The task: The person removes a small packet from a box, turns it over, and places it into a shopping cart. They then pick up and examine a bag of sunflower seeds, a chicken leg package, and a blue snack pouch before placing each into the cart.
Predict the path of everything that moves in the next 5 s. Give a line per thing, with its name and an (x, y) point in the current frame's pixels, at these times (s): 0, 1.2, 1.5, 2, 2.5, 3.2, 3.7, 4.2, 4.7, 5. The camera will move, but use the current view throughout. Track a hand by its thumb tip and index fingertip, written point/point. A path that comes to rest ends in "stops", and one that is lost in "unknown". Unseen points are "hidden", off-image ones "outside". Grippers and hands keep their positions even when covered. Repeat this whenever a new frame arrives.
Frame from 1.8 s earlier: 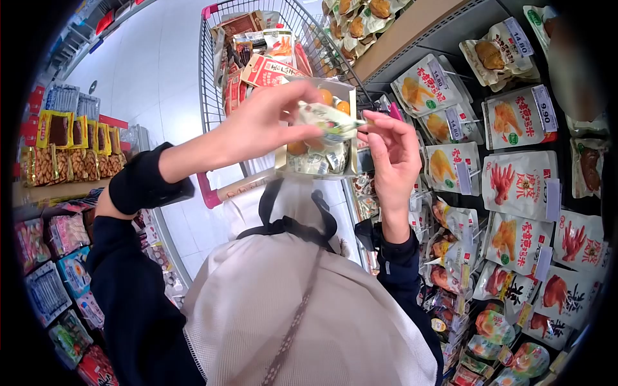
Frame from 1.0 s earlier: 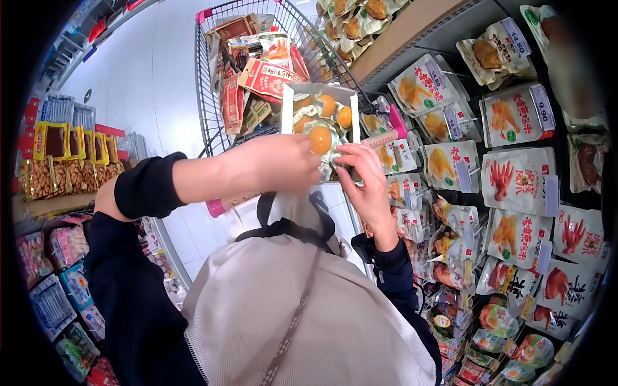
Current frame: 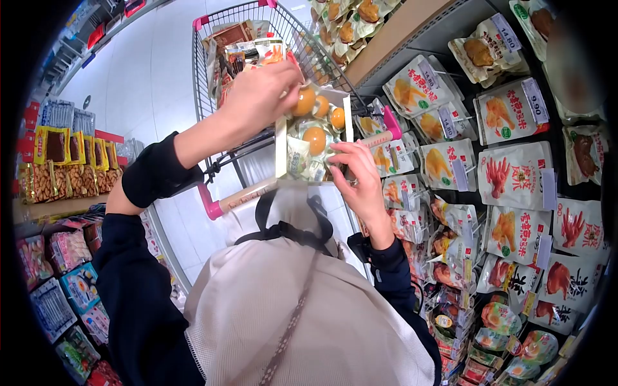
small green-and-white egg packet: (303, 101) (368, 165) (369, 153) (362, 147) (360, 154) (365, 153) (360, 152) (356, 154) (377, 161) (380, 159)
left hand: (295, 88)/(292, 86) (342, 167)/(364, 141) (338, 145)/(336, 135) (338, 159)/(340, 136) (345, 162)/(346, 142) (345, 157)/(346, 135) (339, 159)/(341, 134) (337, 163)/(338, 139) (353, 169)/(355, 144) (357, 165)/(358, 141)
right hand: (336, 169)/(337, 160) (374, 146)/(344, 139) (375, 144)/(367, 127) (376, 147)/(382, 131) (380, 145)/(380, 132) (385, 145)/(389, 133) (379, 142)/(381, 131) unknown

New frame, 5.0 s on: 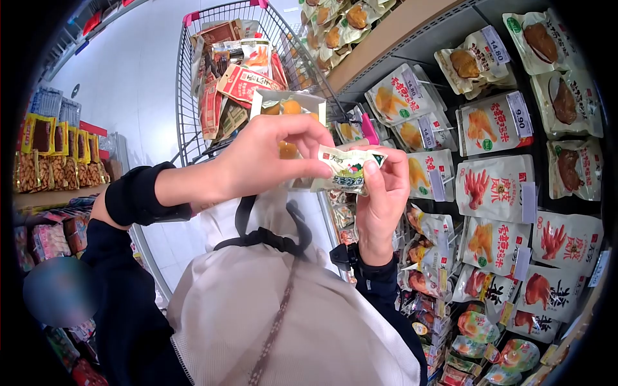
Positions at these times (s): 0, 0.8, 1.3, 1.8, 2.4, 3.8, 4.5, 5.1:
small green-and-white egg packet: (347, 169) (322, 162) (321, 169) (325, 172) (324, 174) (326, 184) (327, 176) (276, 115)
left hand: (322, 175)/(325, 150) (296, 169)/(300, 144) (293, 174)/(297, 149) (298, 177)/(301, 152) (300, 178)/(303, 155) (306, 181)/(301, 165) (297, 187)/(293, 168) (245, 126)/(273, 112)
right hand: (367, 164)/(372, 151) (343, 158)/(349, 143) (342, 164)/(347, 152) (349, 168)/(353, 153) (350, 165)/(352, 154) (350, 173)/(355, 161) (341, 183)/(353, 171) (342, 189)/(355, 172)

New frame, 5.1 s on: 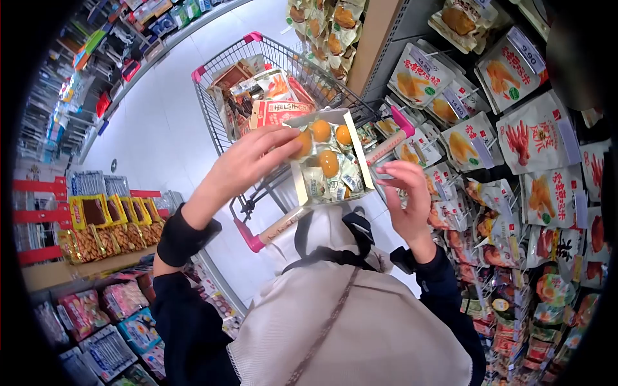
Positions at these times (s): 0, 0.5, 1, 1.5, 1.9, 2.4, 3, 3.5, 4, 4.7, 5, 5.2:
small green-and-white egg packet: (301, 144) (309, 149) hidden hidden hidden (325, 148) stops
small green-and-white egg packet: (341, 184) (341, 184) (341, 184) (348, 181) (348, 160) (349, 183) (348, 190) (348, 190) (347, 192) (342, 179) stops
left hand: (280, 160)/(298, 141) (296, 153)/(308, 149) (329, 162)/(329, 154) (356, 177)/(350, 169) (337, 167)/(332, 165) (335, 194)/(330, 190) (342, 185)/(342, 171) (340, 180)/(335, 172) (337, 179)/(334, 174) (331, 164)/(327, 158) stops
right hand: (383, 188)/(389, 170) (402, 189)/(404, 176) (373, 187)/(382, 167) (378, 181)/(383, 164) (375, 177)/(375, 161) (371, 195)/(371, 175) (368, 186)/(370, 177) (372, 182)/(368, 173) (372, 184)/(371, 172) (371, 177)/(367, 162) (374, 174)/(372, 164) (376, 174)/(375, 165)

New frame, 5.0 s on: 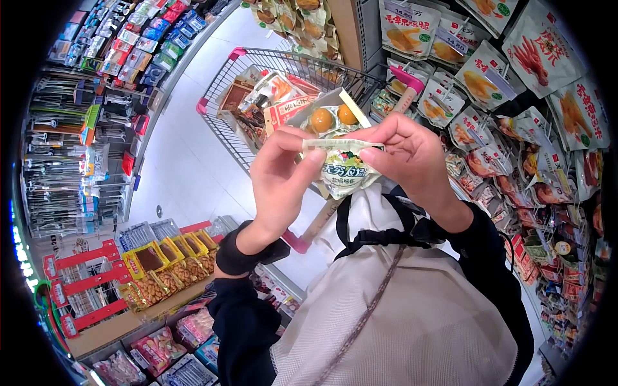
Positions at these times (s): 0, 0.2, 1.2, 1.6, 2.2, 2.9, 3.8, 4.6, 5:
small green-and-white egg packet: (343, 166) (344, 165) (344, 167) (346, 168) (348, 166) (333, 169) (332, 171) (334, 175) (334, 177)
left hand: (319, 155)/(310, 153) (321, 157)/(312, 152) (320, 160)/(312, 156) (322, 160)/(314, 156) (324, 158)/(317, 154) (330, 165)/(339, 161) (295, 140)/(284, 119) (322, 173)/(321, 162) (323, 179)/(319, 160)
right hand: (367, 151)/(363, 140) (368, 150)/(366, 139) (364, 152)/(365, 140) (366, 153)/(367, 142) (368, 150)/(368, 140) (382, 155)/(389, 142) (386, 151)/(387, 144) (380, 153)/(375, 139) (383, 160)/(376, 138)

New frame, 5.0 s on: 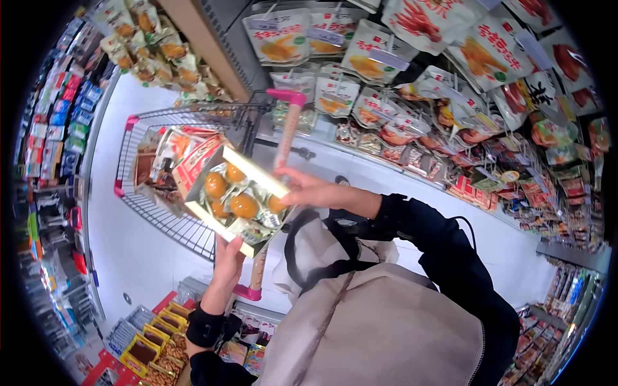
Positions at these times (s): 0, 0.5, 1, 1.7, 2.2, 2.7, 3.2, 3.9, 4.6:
open cardboard display box of egg packets: (239, 200) (309, 207) (428, 187) (357, 186) (336, 155) (325, 125) stops
small green-and-white egg packet: (218, 207) (262, 224) (396, 187) hidden hidden hidden hidden hidden hidden
small green-and-white egg packet: (248, 231) (307, 252) (408, 217) (354, 214) (330, 168) hidden hidden hidden hidden
left hand: (239, 238)/(230, 216) (294, 266)/(254, 230) (400, 222)/(380, 203) (351, 210)/(336, 202) (324, 182)/(320, 180) (318, 185)/(316, 185) (316, 182)/(314, 182) stops
right hand: (282, 201)/(272, 175) (364, 221)/(335, 165) (446, 197)/(427, 171) (380, 200)/(371, 194) (350, 168)/(349, 166) (333, 131)/(332, 132) (331, 124)/(333, 124) (333, 126)/(330, 125) (324, 139)/(322, 132)

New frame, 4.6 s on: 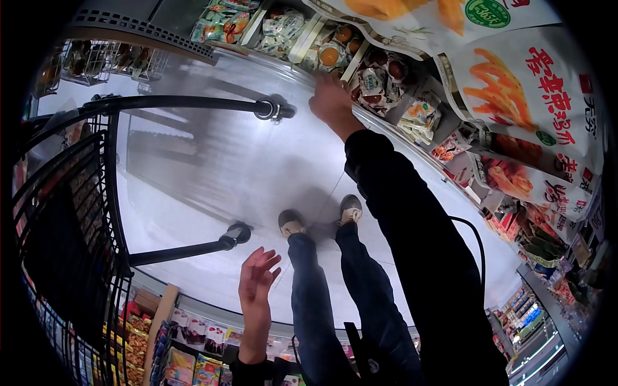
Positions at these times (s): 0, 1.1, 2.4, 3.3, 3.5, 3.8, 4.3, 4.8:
open cardboard display box of egg packets: (328, 50) (305, 41) stops
wire shopping cart with pink trim: (72, 236) (72, 236) (53, 199) (56, 211) (60, 217) (69, 221) (78, 236) (79, 244)
left hand: (267, 271)/(263, 248) outside/(300, 360) unknown
right hand: (318, 93)/(318, 74) (377, 253)/(403, 221) unknown

